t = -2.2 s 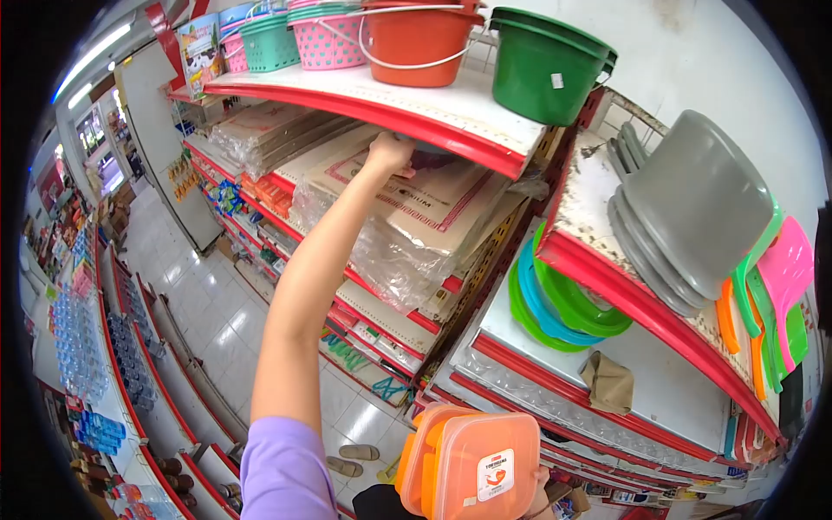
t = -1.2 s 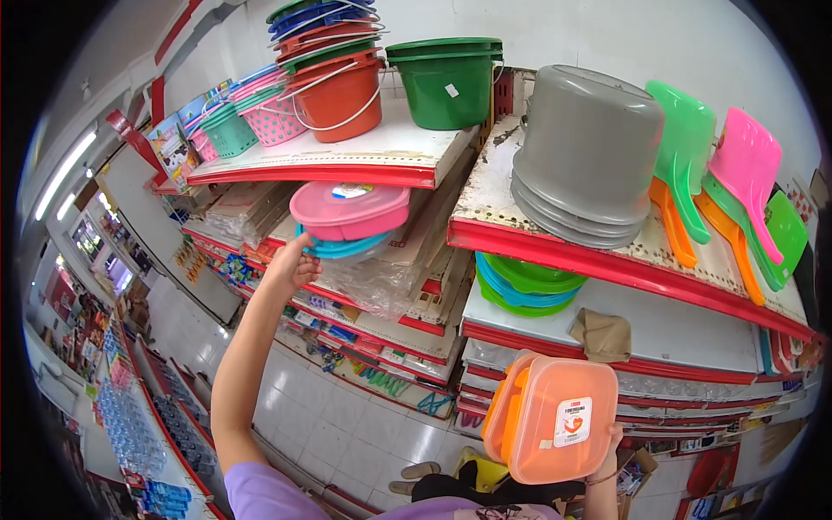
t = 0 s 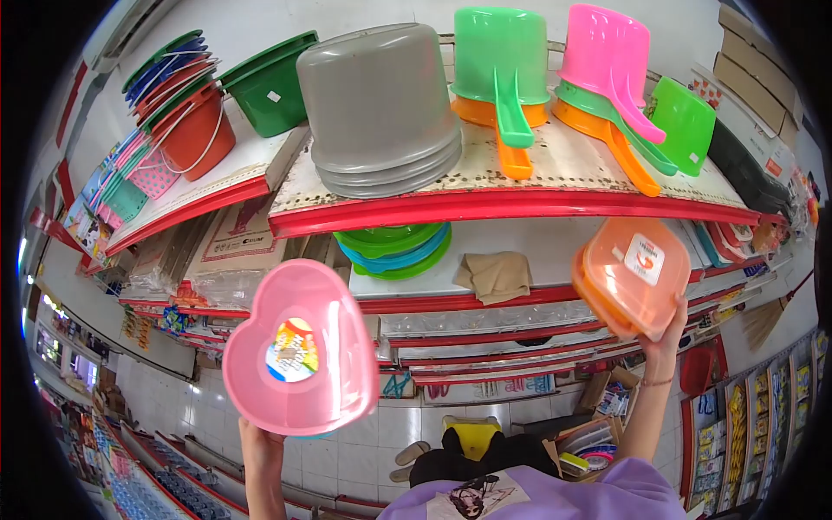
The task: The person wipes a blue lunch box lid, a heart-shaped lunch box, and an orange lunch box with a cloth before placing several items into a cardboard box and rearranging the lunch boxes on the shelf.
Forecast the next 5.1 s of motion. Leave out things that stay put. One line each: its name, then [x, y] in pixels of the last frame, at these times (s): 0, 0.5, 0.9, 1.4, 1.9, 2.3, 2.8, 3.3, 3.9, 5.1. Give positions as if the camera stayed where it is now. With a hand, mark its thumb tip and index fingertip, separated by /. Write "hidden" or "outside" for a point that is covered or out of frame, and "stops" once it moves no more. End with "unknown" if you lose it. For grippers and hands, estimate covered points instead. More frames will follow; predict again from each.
stack of orange square lunch boxes: [633, 276] [655, 239] [649, 233] stops
pink heart-shaped lunch box: [299, 348] [450, 355] [564, 291] [598, 260] [641, 302] [692, 307] [699, 248] [683, 228] [676, 223] [676, 223]
round lunch box with blue lid: [309, 433] [408, 300] [526, 345] [568, 305] [579, 259] [585, 255] [569, 317] [557, 346] [596, 351] [593, 368]
beige cloth: [495, 276] [495, 276] [495, 276] [495, 276] [495, 276] [495, 276] [495, 276] [495, 276] [495, 276] [613, 370]
left hand: [260, 401]/[270, 387] [380, 383]/[393, 382] [497, 312]/[505, 319] [546, 270]/[548, 277] [537, 237]/[537, 240] [535, 249]/[540, 249] [512, 320]/[521, 318] [503, 361]/[511, 356] [561, 386]/[562, 382] [603, 381]/[629, 352]
right hand: [677, 294]/[659, 276] [685, 232]/[685, 227] [682, 221]/[677, 218] [640, 277]/[636, 266] [666, 328]/[664, 316] [698, 344]/[696, 331] [717, 275]/[705, 266] [704, 228]/[693, 236] [645, 366]/[631, 352] [634, 383]/[626, 363]

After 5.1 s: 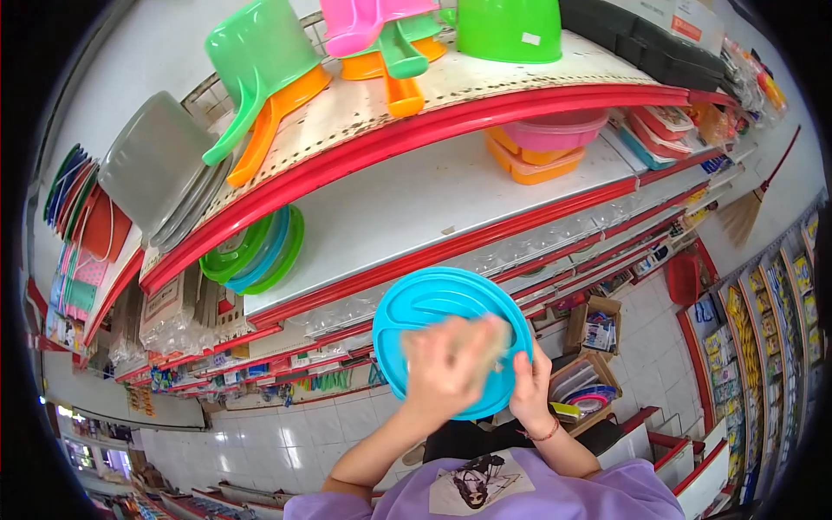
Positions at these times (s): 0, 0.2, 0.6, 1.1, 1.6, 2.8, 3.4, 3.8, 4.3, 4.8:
round lunch box with blue lid: [452, 342] [469, 342] [471, 334] [467, 331] [444, 328] [447, 304] [466, 303] [467, 288] [440, 306] [460, 296]
beige cloth: [478, 341] [421, 317] [421, 314] [419, 304] [441, 313] [445, 348] [383, 327] [440, 385] [459, 385] [351, 352]
left hand: [470, 356]/[481, 320] [434, 319]/[418, 286] [437, 311]/[419, 287] [445, 314]/[430, 277] [468, 320]/[464, 291] [475, 352]/[476, 331] [402, 324]/[392, 303] [455, 382]/[449, 366] [492, 388]/[491, 366] [345, 341]/[343, 326]
right hand: [516, 352]/[508, 325] [523, 360]/[517, 324] [532, 356]/[523, 321] [528, 357]/[518, 316] [514, 340]/[503, 303] [525, 322]/[510, 291] [552, 313]/[527, 287] [556, 315]/[528, 293] [528, 327]/[502, 310] [557, 305]/[524, 283]

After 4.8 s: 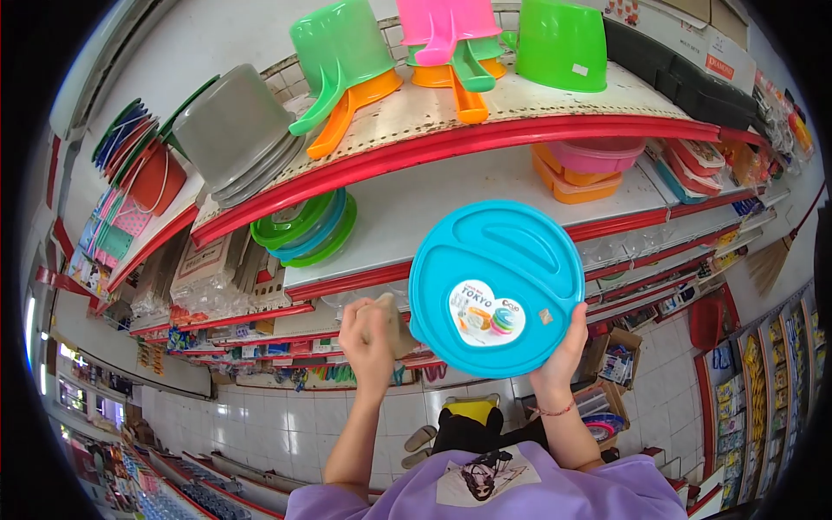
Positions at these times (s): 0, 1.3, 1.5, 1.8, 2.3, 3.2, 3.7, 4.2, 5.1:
round lunch box with blue lid: [497, 289] [473, 330] [465, 314] [475, 335] [504, 278] [477, 299] [485, 278] [472, 281] [467, 305]
beige cloth: [390, 325] [428, 334] [454, 354] [380, 318] [421, 352] [429, 300] [460, 358] [478, 377] [447, 284]
left hand: [386, 314]/[386, 300] [437, 343]/[439, 297] [460, 369]/[465, 323] [402, 324]/[393, 284] [424, 359]/[415, 321] [439, 321]/[414, 259] [474, 377]/[468, 329] [496, 408]/[509, 364] [466, 318]/[466, 257]
right hand: [581, 306]/[554, 285] [503, 366]/[494, 337] [501, 363]/[494, 332] [543, 356]/[520, 329] [586, 291]/[560, 271] [539, 321]/[522, 303] [566, 293]/[537, 279] [541, 293]/[520, 281] [501, 315]/[480, 297]

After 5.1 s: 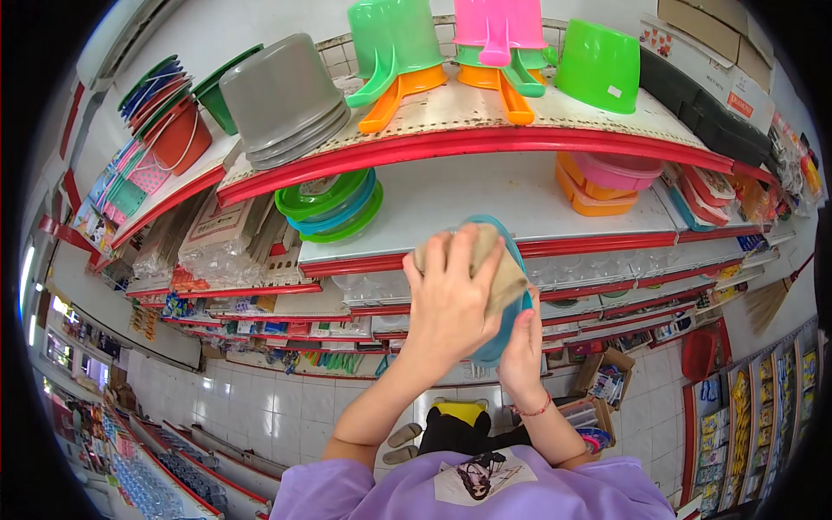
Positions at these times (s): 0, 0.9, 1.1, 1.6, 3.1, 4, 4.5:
round lunch box with blue lid: [493, 291] [514, 273] [504, 277] [464, 324] [298, 206] [304, 198] [302, 198]
beige cloth: [481, 266] [354, 324] [432, 319] [384, 330] [248, 231] [244, 217] [286, 266]
left hand: [493, 301]/[502, 243] [408, 342]/[387, 308] [476, 351]/[460, 303] [343, 315]/[392, 298] [252, 222]/[246, 206] [249, 207]/[242, 195] [295, 272]/[288, 251]
right hand: [525, 303]/[505, 286] [597, 284]/[569, 266] [588, 303]/[565, 277] [519, 385]/[516, 375] [331, 199]/[345, 168] [356, 178]/[367, 164] [338, 486]/[287, 468]

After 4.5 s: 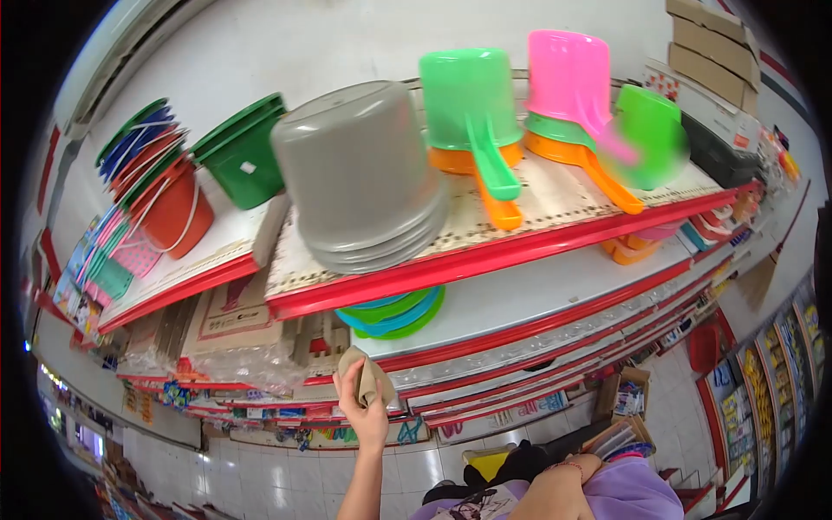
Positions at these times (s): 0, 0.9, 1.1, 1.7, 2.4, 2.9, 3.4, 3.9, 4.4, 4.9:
pink heart-shaped lunch box: [659, 230] [659, 230] [654, 228] [670, 259] [651, 345] [593, 365] [554, 392] [535, 409] [470, 414] [501, 408]
beige cloth: [365, 377] [559, 315] [564, 322] [659, 381] [632, 440] [587, 384] [554, 445] [493, 403] [392, 416] [429, 412]
left hand: [377, 383]/[365, 361] [560, 316]/[560, 297] [567, 319]/[561, 300] [658, 401]/[663, 377] [620, 464]/[647, 423] [587, 411]/[615, 371] [549, 466]/[576, 432] [494, 424]/[502, 379] [428, 418]/[413, 399] [462, 410]/[445, 392]
right hand: outside [661, 320]/[659, 313] [690, 219]/[689, 223] [709, 260]/[700, 253] [695, 345]/[688, 318] [642, 377]/[649, 342] [623, 396]/[620, 364] [610, 404]/[601, 369] outside outside

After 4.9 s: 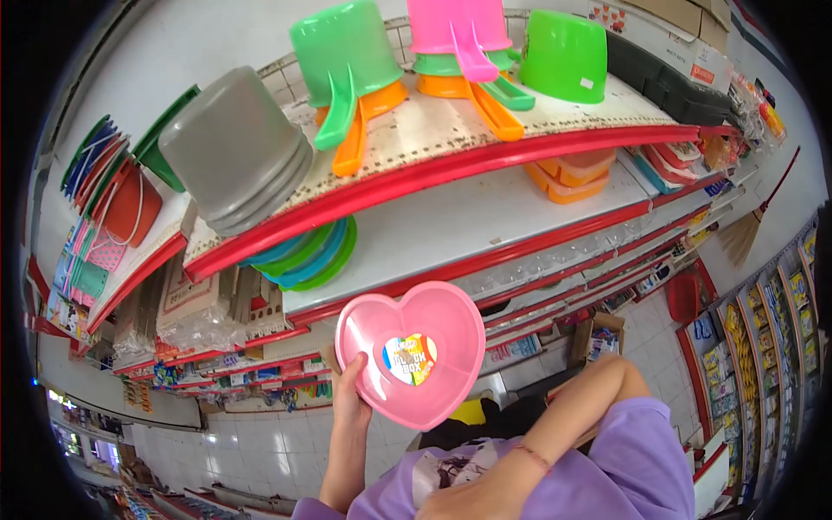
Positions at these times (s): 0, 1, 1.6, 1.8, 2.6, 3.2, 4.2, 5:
pink heart-shaped lunch box: [411, 355] [411, 347] [452, 352] [459, 358] [446, 352] [397, 341] [392, 334] [412, 308]
beige cloth: [331, 357] [328, 350] [354, 346] [356, 351] [396, 334] [327, 408] hidden [403, 402]
left hand: [359, 356]/[352, 339] [352, 348]/[356, 337] [371, 347]/[370, 334] [375, 351]/[357, 325] [427, 357]/[417, 321] [394, 396]/[366, 368] [415, 418]/[398, 391] [420, 399]/[414, 371]
right hand: outside [539, 509]/[507, 512] [522, 335]/[510, 306] [523, 341]/[514, 308] [518, 331]/[503, 298] [466, 325]/[447, 298] [460, 286]/[433, 266] [492, 283]/[464, 259]

